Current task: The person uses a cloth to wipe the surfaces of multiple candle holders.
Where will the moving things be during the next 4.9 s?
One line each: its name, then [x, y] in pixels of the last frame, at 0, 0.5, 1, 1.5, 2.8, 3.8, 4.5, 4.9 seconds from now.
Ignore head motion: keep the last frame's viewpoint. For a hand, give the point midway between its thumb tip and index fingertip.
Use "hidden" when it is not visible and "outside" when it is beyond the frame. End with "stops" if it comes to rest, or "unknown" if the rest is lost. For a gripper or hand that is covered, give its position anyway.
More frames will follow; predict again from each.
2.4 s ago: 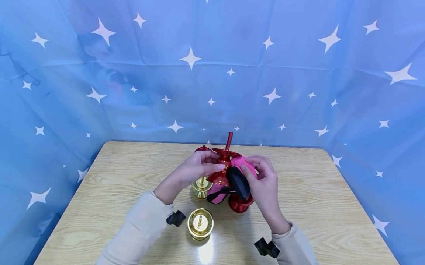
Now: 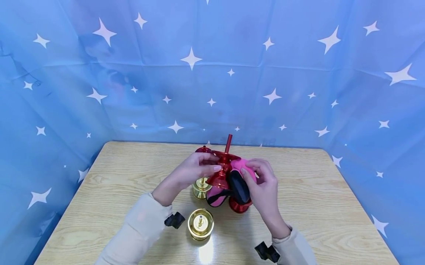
red metal candle holder: [222, 167] [221, 167] [222, 167] [222, 168] [220, 167] [219, 167] [214, 166] [187, 155]
pink and black cloth: [238, 183] [238, 182] [238, 181] [237, 185] [235, 183] [236, 182] [231, 185] [243, 174]
left hand: [226, 165] [227, 166] [228, 166] [228, 166] [224, 163] [222, 164] [214, 156] [186, 149]
right hand: [248, 168] [247, 168] [248, 167] [245, 168] [246, 169] [247, 168] [243, 172] [264, 160]

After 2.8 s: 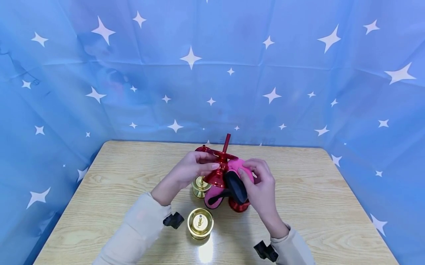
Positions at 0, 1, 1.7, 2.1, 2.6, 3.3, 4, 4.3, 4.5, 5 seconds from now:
red metal candle holder: [220, 166] [219, 167] [214, 165] [187, 154] [168, 173] [161, 185] stops
pink and black cloth: [235, 183] [236, 181] [231, 184] [243, 174] [272, 166] [279, 174] [291, 175] [301, 177] [289, 185] [287, 188]
left hand: [223, 163] [222, 163] [213, 156] [185, 148] [166, 167] [159, 180] [156, 182] [154, 181] [153, 181] [151, 179]
right hand: [245, 168] [247, 168] [242, 172] [264, 159] [295, 150] [302, 159] [315, 161] [317, 164] [301, 175] [272, 193]

